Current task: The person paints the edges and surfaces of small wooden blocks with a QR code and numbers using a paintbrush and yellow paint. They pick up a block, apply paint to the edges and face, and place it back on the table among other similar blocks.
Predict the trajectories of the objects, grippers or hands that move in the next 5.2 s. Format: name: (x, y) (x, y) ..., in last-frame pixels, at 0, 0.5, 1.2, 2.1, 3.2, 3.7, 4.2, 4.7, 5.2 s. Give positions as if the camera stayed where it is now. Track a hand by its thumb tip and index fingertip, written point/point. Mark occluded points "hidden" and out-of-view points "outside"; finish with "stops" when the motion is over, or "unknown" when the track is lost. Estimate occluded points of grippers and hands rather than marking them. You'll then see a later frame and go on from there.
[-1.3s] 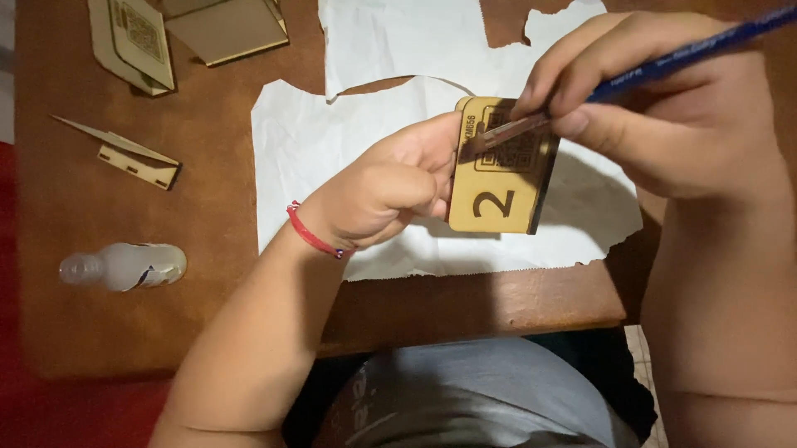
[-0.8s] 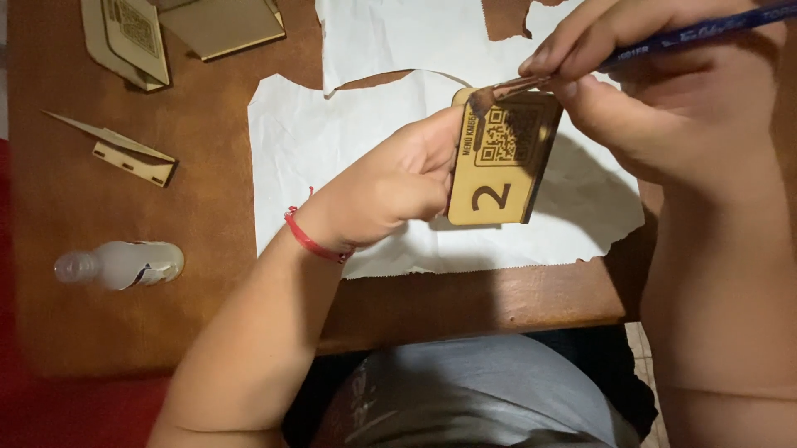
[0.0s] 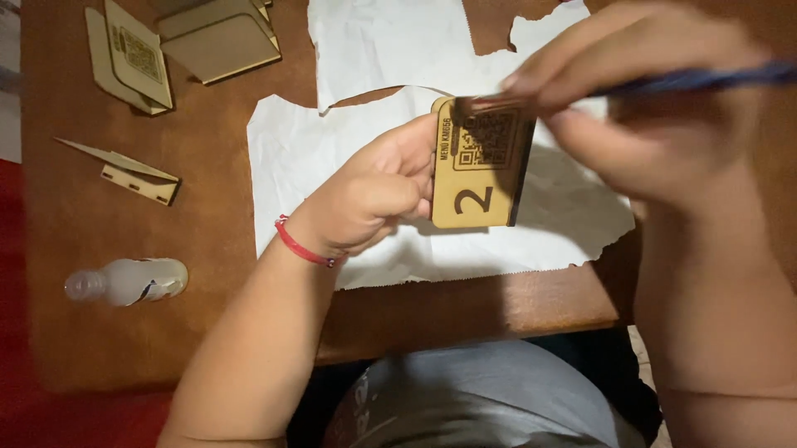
wooden stand with QR code and number 2: (481, 163) (448, 121) (418, 96) (448, 136) (445, 140) (448, 141) (441, 130) (449, 132) (431, 117)
blue-handled paintbrush: (641, 86) (649, 70) (608, 123) (605, 110) (594, 99) (585, 128) (580, 180) (567, 196) (573, 191)
left hand: (422, 207)/(496, 122) (405, 188)/(464, 82) (379, 170)/(429, 66) (390, 184)/(459, 108) (380, 195)/(465, 112) (390, 194)/(462, 117) (384, 183)/(449, 107) (391, 186)/(457, 106) (374, 170)/(439, 85)
right hand: (523, 98)/(536, 102) (519, 84)/(538, 86) (487, 158)/(494, 155) (498, 114)/(509, 118) (509, 80)/(533, 79) (479, 122)/(500, 114) (452, 191)/(460, 193) (451, 225)/(464, 222) (463, 238)/(465, 229)

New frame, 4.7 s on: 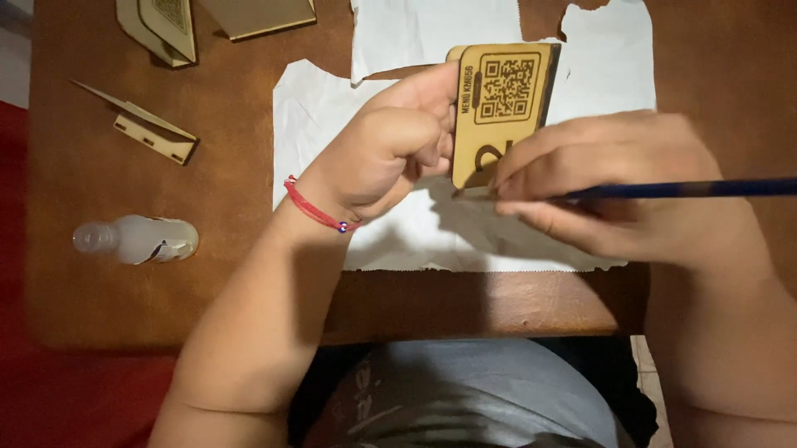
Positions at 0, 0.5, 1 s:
wooden stand with QR code and number 2: (501, 113) (486, 94) (411, 142)
blue-handled paintbrush: (635, 190) (642, 186) (721, 54)
left hand: (431, 165)/(511, 86) (419, 145)/(498, 61) (419, 173)/(435, 150)
right hand: (499, 210)/(513, 209) (510, 225)/(512, 216) (655, 62)/(667, 41)

